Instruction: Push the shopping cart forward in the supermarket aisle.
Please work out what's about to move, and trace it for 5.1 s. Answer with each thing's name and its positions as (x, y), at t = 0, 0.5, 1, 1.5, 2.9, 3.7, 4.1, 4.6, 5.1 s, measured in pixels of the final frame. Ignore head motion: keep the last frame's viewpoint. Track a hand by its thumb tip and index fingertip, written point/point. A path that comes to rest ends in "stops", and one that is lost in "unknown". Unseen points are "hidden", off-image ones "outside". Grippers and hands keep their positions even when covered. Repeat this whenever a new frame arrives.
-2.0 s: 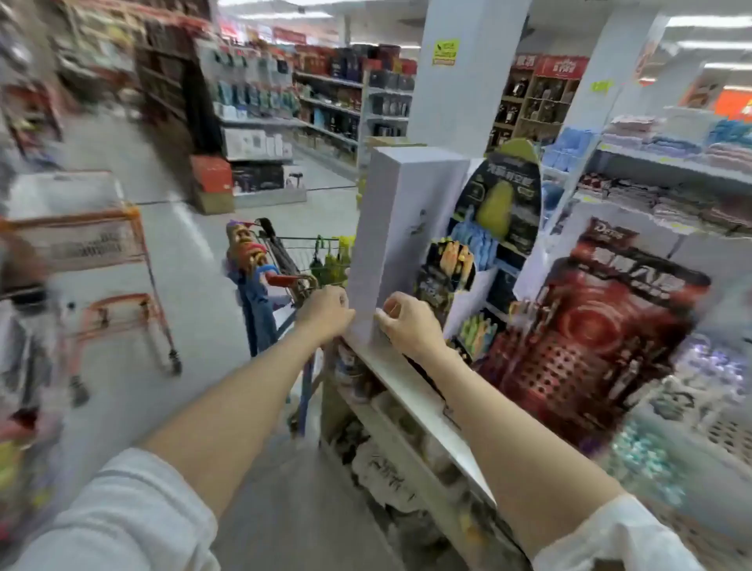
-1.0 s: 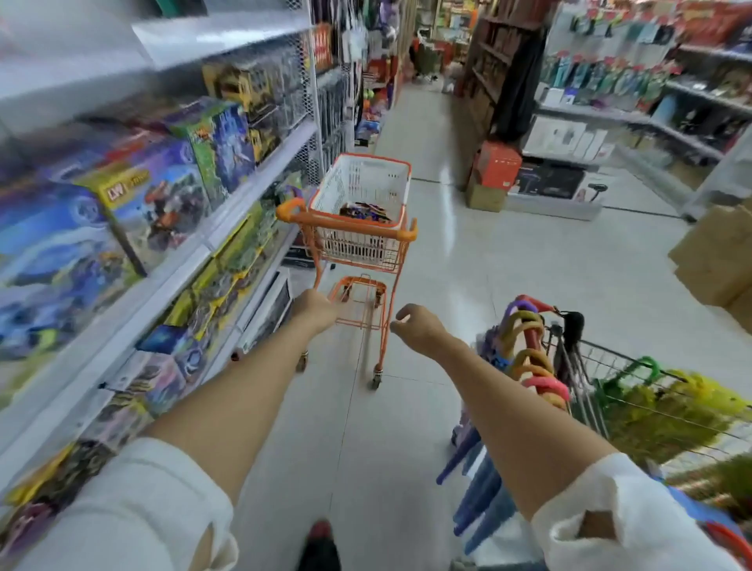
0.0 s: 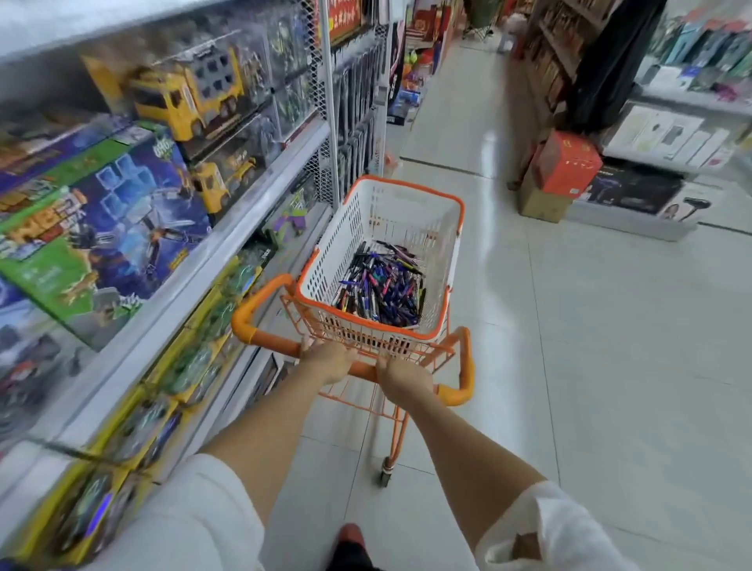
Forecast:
orange shopping cart with white basket: (376, 288) (381, 320) (378, 398) (371, 522) outside hidden hidden hidden hidden
left hand: (350, 348)/(341, 366) (371, 415)/(357, 435) outside outside unknown
right hand: (386, 369)/(386, 377) (407, 439)/(410, 438) outside outside unknown

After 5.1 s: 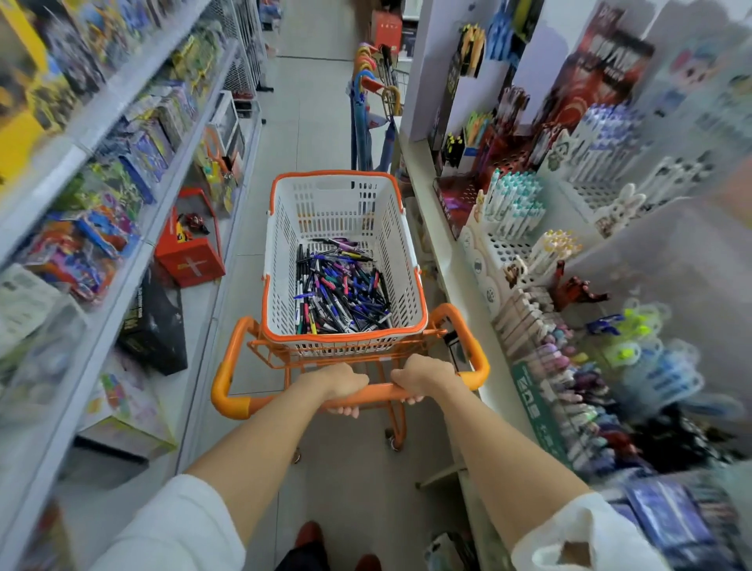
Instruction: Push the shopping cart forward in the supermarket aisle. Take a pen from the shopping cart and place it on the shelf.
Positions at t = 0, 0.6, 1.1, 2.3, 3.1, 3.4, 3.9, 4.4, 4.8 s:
bunch of mostly black pens: hidden hidden hidden hidden (314, 296) (327, 258) (341, 238) (348, 235) (350, 233)
left hand: (362, 381)/(357, 413) (328, 288)/(333, 296) (324, 303)/(308, 312) (349, 317)/(321, 326) (321, 291)/(326, 301) (331, 249)/(332, 247) (356, 235)/(361, 242) (359, 235)/(375, 239) (366, 235)/(378, 242)
right hand: (397, 372)/(407, 398) (381, 286)/(376, 287) (378, 291)/(376, 288) (382, 304)/(373, 302) (382, 304)/(374, 304) (378, 271)/(365, 275) (358, 224)/(350, 230) (359, 224)/(357, 216) (358, 218)/(356, 207)

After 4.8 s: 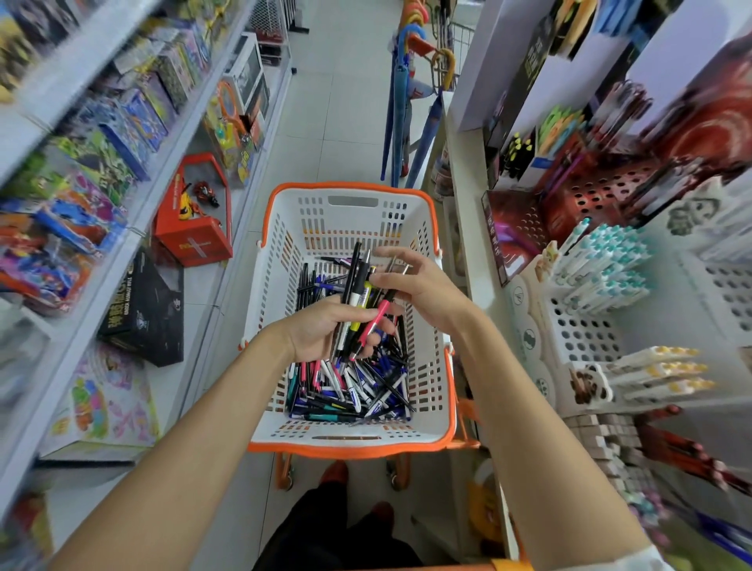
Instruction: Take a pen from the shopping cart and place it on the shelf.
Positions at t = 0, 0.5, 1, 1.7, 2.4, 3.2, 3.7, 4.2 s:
bunch of mostly black pens: (358, 304) (328, 289) (328, 277) (350, 282) (473, 258) outside outside outside
yellow and black pen: (358, 310) (372, 234) (346, 286) (363, 284) (486, 250) outside outside outside
slim black pen: hidden hidden hidden (387, 186) (596, 258) outside outside outside
pink and black pen: (376, 318) (346, 284) (337, 277) (354, 282) (476, 258) outside outside outside
white and black pen: (350, 304) (318, 289) (322, 280) (339, 282) (459, 255) outside outside outside
left hand: (380, 315)/(397, 318) (353, 286)/(367, 280) (350, 273)/(354, 275) (367, 278)/(377, 277) (489, 248)/(499, 248) outside outside outside
right hand: (372, 284)/(372, 262) (407, 224)/(407, 219) (379, 243)/(377, 223) (431, 203)/(430, 184) (561, 240)/(558, 225) outside outside outside

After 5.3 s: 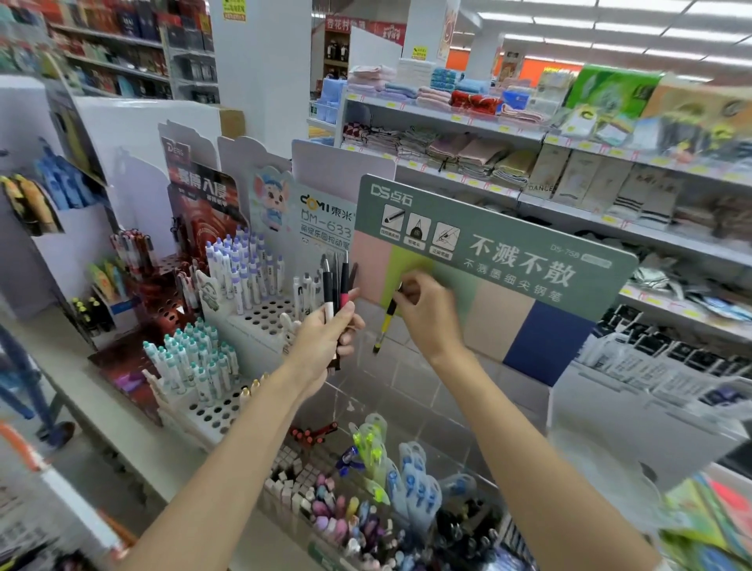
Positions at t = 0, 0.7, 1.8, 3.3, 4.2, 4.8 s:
bunch of mostly black pens: (335, 304) (359, 312) (360, 298) hidden hidden hidden
pink and black pen: (344, 299) (374, 304) (417, 349) stops
white and black pen: (328, 306) (350, 310) (354, 307) (314, 285) (489, 317) (460, 366)
left hand: (352, 308)/(359, 299) (375, 307)/(389, 313) (369, 311)/(384, 305) (311, 291)/(327, 299) (372, 304)/(388, 304) (364, 312)/(383, 314)
right hand: (396, 297)/(398, 288) (390, 276)/(394, 247) (421, 292)/(421, 271) (367, 268)/(362, 257) (518, 293)/(525, 283) (474, 327)/(479, 310)

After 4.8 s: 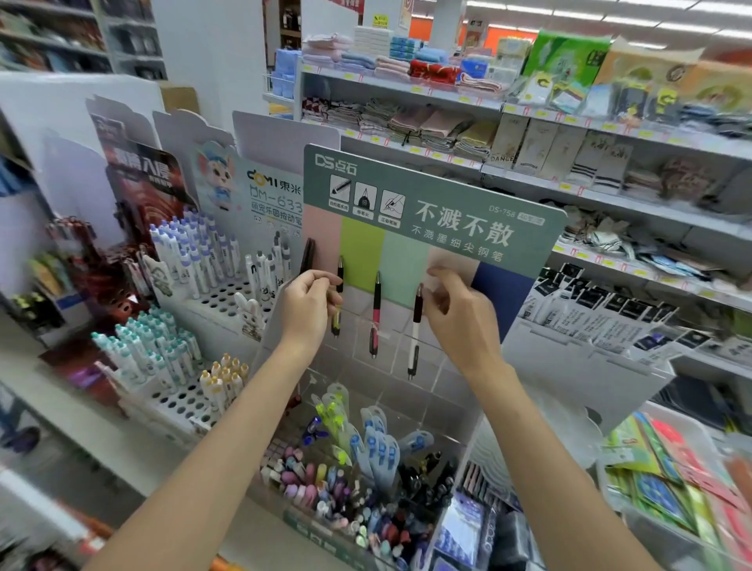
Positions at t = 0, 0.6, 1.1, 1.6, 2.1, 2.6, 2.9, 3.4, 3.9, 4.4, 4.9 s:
left hand: (319, 286)/(337, 286) (20, 420)/(39, 420) outside outside outside outside outside outside outside outside outside
right hand: (426, 293)/(430, 276) (115, 381)/(106, 371) (50, 538)/(43, 509) (72, 545)/(52, 500) (70, 545)/(53, 500) (64, 547)/(50, 499) (61, 547)/(49, 497) outside outside outside outside

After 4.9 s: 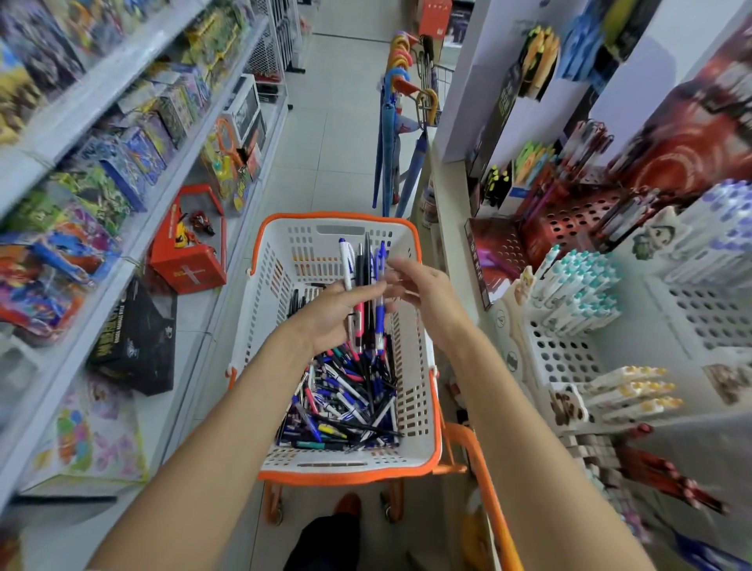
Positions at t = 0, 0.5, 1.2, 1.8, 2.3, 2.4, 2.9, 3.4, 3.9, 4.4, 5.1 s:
bunch of blue, white and black pens: (362, 294) (356, 306) (360, 306) (370, 310) (376, 315) (377, 318) (375, 323) (373, 310) (389, 268) (621, 268) outside
clear blue ballpoint pen: (381, 294) (398, 294) (373, 323) (380, 332) (385, 342) (384, 348) (378, 347) (380, 326) (486, 305) (642, 274) outside
white pen with blue clip: hidden (369, 307) (367, 293) (368, 296) (370, 298) (369, 295) (388, 286) (393, 258) (410, 270) (661, 266) hidden
left hand: (388, 287)/(390, 282) (379, 304)/(395, 295) (381, 295)/(396, 285) (394, 312)/(404, 299) (400, 325)/(413, 312) (400, 329)/(416, 320) (397, 331)/(409, 327) (399, 307)/(408, 299) (406, 251)/(412, 252) (657, 290)/(667, 279) outside
right hand: (392, 263)/(381, 276) (404, 266)/(399, 270) (387, 254)/(386, 244) (380, 268)/(384, 272) (387, 272)/(374, 259) (378, 274)/(373, 273) (394, 247)/(390, 254) (413, 221)/(413, 231) (457, 271)/(452, 260) (690, 285)/(689, 263) unknown

